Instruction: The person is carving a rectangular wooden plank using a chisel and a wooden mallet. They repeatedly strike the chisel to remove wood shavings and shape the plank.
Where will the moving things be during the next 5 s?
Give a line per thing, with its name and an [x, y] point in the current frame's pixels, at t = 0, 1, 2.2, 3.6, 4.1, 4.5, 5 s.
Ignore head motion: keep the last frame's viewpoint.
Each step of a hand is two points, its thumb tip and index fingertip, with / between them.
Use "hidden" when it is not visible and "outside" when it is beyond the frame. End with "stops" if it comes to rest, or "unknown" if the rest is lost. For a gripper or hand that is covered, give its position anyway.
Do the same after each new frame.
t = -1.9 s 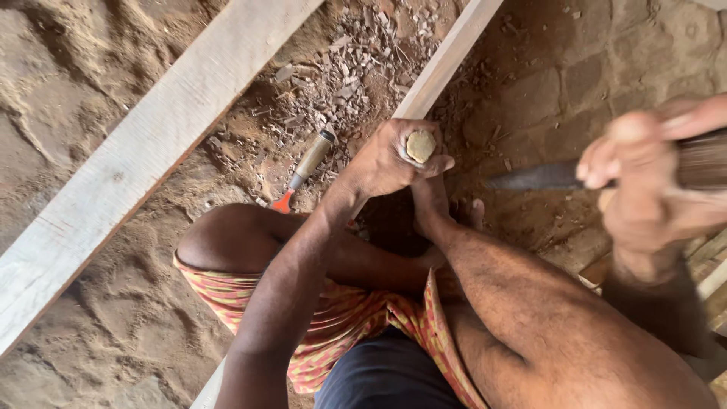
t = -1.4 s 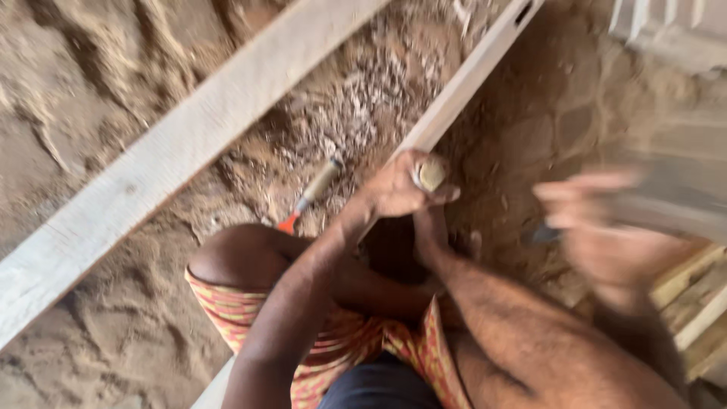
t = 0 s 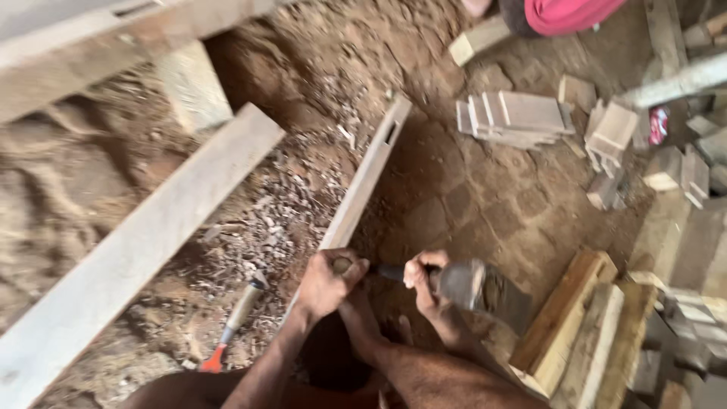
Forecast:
wooden-handled mortise chisel: [341, 266] [302, 366] [324, 292] [370, 273] [359, 266] [357, 277] [347, 291]
metal adze with dark handle: [460, 284] [470, 268] [472, 291] [478, 314] [450, 275] [456, 257] [422, 268]
left hand: [357, 278]/[352, 290] [339, 336]/[334, 336] [364, 309]/[342, 281] [390, 284]/[381, 278] [381, 280]/[370, 274] [377, 294]/[374, 271] [370, 293]/[377, 272]
right hand: [414, 265]/[419, 261] [414, 255]/[424, 250] [412, 271]/[425, 266] [434, 290]/[448, 282] [466, 278]/[471, 263] [412, 299]/[419, 277] [371, 297]/[383, 270]

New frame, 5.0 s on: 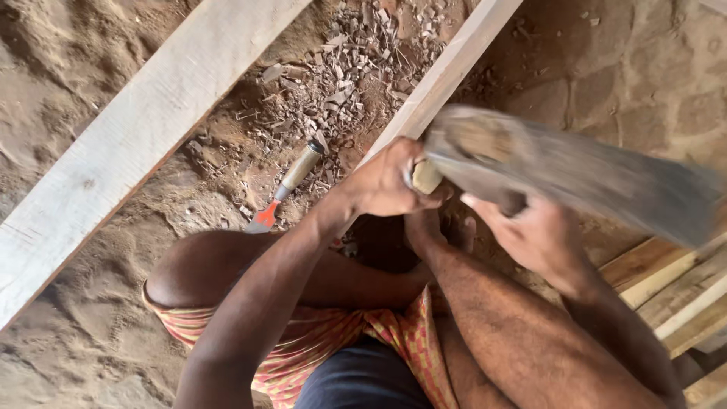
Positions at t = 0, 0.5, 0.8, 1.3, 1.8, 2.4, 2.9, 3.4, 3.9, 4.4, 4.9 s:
wooden-handled mortise chisel: [425, 175] [439, 155] [453, 126] [439, 131] [422, 134] [407, 135] [385, 146] [422, 111] [384, 142] [350, 171] [368, 166]
metal adze with dark handle: [540, 170] [536, 139] [638, 153] [604, 141] [622, 193] [540, 142] [606, 151] [597, 178] [590, 189] [592, 192] [597, 207]
left hand: [453, 184]/[468, 161] [456, 166]/[470, 146] [456, 162]/[473, 139] [452, 167]/[441, 165] [455, 132]/[444, 131] [424, 145]/[430, 133] [412, 128]/[408, 132] [428, 112]/[427, 44] [417, 93]/[439, 33] [363, 155]/[353, 137] [414, 188]/[394, 179]
right hand: [456, 191]/[480, 160] [469, 189]/[493, 162] [369, 180]/[397, 156] [523, 174]/[557, 150] [498, 168]/[512, 145] [466, 175]/[480, 155] [513, 136]/[547, 132] [500, 137]/[526, 131] [500, 155]/[521, 145] [515, 153]/[542, 147] [529, 156]/[557, 154]

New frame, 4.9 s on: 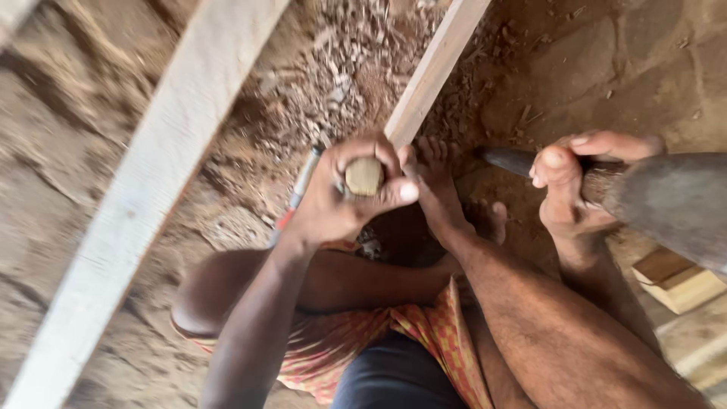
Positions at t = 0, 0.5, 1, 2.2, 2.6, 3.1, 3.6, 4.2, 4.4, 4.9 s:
wooden-handled mortise chisel: [363, 176] [411, 164] [398, 152] [385, 145] [432, 180] [428, 162] [436, 155] [441, 156] [431, 165] [427, 166]
metal adze with dark handle: [647, 193] [633, 243] [637, 231] [650, 244] [650, 237] [601, 209] [606, 197] [717, 118] [519, 140] [638, 169]
left hand: [414, 195]/[395, 185] [442, 165]/[425, 162] [395, 165]/[394, 145] [426, 142]/[405, 152] [458, 186]/[437, 184] [457, 177]/[445, 167] [469, 170]/[451, 159] [461, 172]/[450, 168] [459, 175]/[457, 157] [444, 181]/[446, 167]
right hand: [557, 137]/[591, 132] [567, 183]/[595, 178] [572, 176]/[602, 171] [592, 190]/[611, 187] [593, 184]/[607, 179] [556, 198]/[549, 184] [381, 205]/[401, 190] [402, 194]/[410, 175] [457, 194]/[461, 164] [512, 178]/[535, 155]

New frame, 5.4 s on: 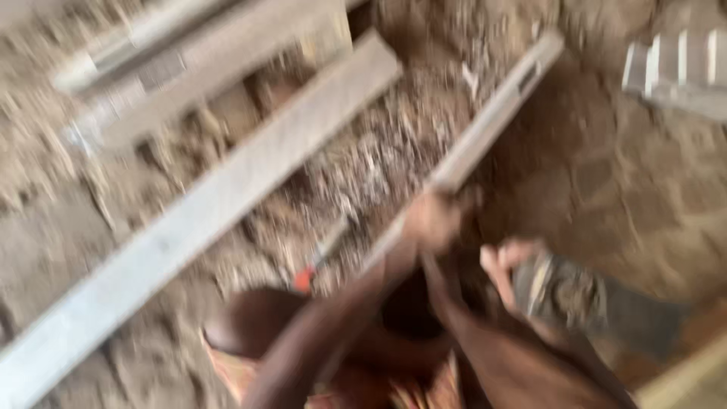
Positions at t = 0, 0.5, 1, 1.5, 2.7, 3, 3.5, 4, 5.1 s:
wooden-handled mortise chisel: [445, 214] [436, 199] [363, 327] [379, 287] [397, 227] [401, 228] [400, 224] [418, 244] [436, 303]
metal adze with dark handle: [579, 298] [578, 279] [588, 318] [600, 308] [635, 333] [646, 335] [643, 330] [594, 235] [571, 299]
left hand: [469, 204]/[453, 221] [461, 208]/[444, 227] [397, 293]/[398, 272] [360, 297]/[367, 297] [435, 229]/[416, 235] [438, 229]/[418, 235] [433, 225]/[418, 233] [447, 248]/[430, 249] [438, 305]/[439, 277]
right hand: [491, 253]/[502, 255] [492, 233]/[511, 233] [434, 236]/[443, 214] [423, 239]/[425, 231] [425, 252]/[431, 233] [426, 264]/[431, 238] [433, 252]/[438, 239] [418, 258]/[432, 242] [482, 282]/[500, 264]

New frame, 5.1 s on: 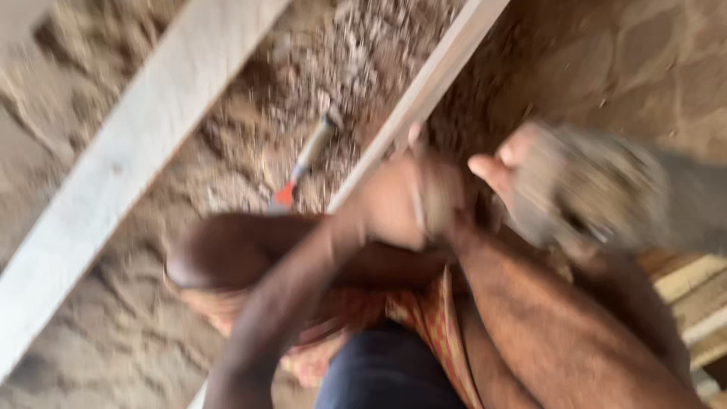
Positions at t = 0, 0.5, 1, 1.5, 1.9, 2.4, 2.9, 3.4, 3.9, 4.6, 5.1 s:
wooden-handled mortise chisel: [435, 204] [352, 117] [346, 114] hidden hidden hidden hidden hidden [363, 57] [426, 108] [427, 103]
metal adze with dark handle: [602, 193] [629, 162] [607, 179] [500, 147] [464, 176] [465, 177] [485, 170] [507, 154] [601, 229] [609, 232] [548, 207]
left hand: [437, 207]/[440, 175] [394, 104]/[377, 126] [387, 102]/[371, 123] [407, 176]/[393, 125] [404, 183]/[404, 135] [415, 162]/[422, 121] [427, 162]/[433, 141] [434, 163]/[442, 142] [374, 73]/[369, 49] [473, 116]/[444, 121] [430, 174]/[432, 144]
right hand: [491, 179]/[516, 155] [576, 131]/[604, 128] [534, 140]/[560, 136] [472, 180]/[454, 153] [465, 188]/[460, 154] [456, 180]/[459, 147] [482, 176]/[496, 151] [486, 162]/[490, 144] [523, 169]/[552, 158] [525, 174]/[560, 169] [485, 169]/[485, 162]

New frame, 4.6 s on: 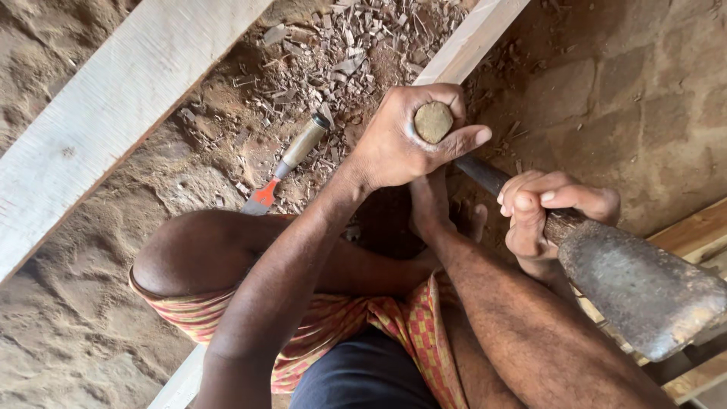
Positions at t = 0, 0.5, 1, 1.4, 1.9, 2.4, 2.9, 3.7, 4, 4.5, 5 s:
wooden-handled mortise chisel: [433, 122] [432, 115] [431, 110] [430, 106] [438, 99] [427, 100] [428, 106] [434, 73] [426, 76] [433, 77] [420, 87]
metal adze with dark handle: [602, 261] [542, 231] [513, 177] outside [651, 159] [628, 112] [564, 150] [644, 150] [636, 158] [650, 150] [641, 146]
left hand: [481, 135]/[450, 136] [426, 187]/[432, 157] [422, 169]/[427, 136] [456, 131]/[440, 123] [465, 126]/[451, 123] [450, 117]/[436, 111] [430, 129]/[439, 117] [437, 84]/[440, 92] [431, 84]/[434, 82] [435, 84]/[444, 47] [448, 89]/[445, 2]
right hand: [523, 197]/[560, 196] [484, 188]/[486, 182] [496, 184]/[497, 179] [602, 151]/[624, 127] [552, 194]/[505, 116] [521, 143]/[543, 149] [488, 155]/[509, 143] [568, 131]/[594, 119] [586, 136]/[638, 121] [598, 124]/[656, 117] [575, 121]/[623, 106]

